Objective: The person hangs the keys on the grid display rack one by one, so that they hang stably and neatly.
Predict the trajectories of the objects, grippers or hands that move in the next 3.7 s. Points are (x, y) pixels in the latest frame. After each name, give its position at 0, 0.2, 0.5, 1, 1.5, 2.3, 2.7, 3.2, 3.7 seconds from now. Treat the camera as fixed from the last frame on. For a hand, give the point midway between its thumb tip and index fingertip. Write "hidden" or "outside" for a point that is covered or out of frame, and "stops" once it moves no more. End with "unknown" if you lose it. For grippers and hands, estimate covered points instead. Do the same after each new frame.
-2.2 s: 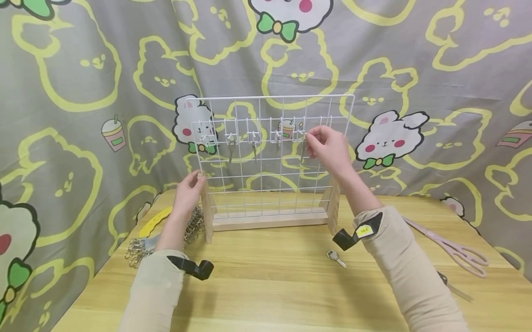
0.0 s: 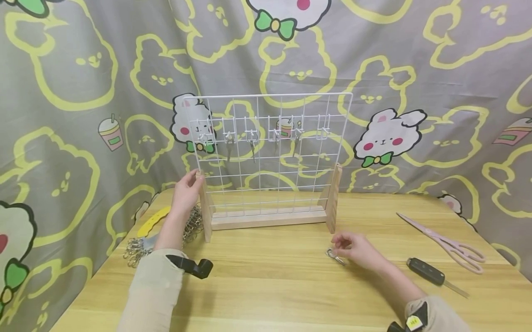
silver key on a ring: (335, 256) (335, 256) (334, 255) (332, 254) (336, 255) (338, 238) (339, 207) (336, 170) (330, 147)
right hand: (333, 250) (333, 255) (334, 259) (335, 257) (338, 248) (343, 220) (343, 191) (340, 154) (336, 135)

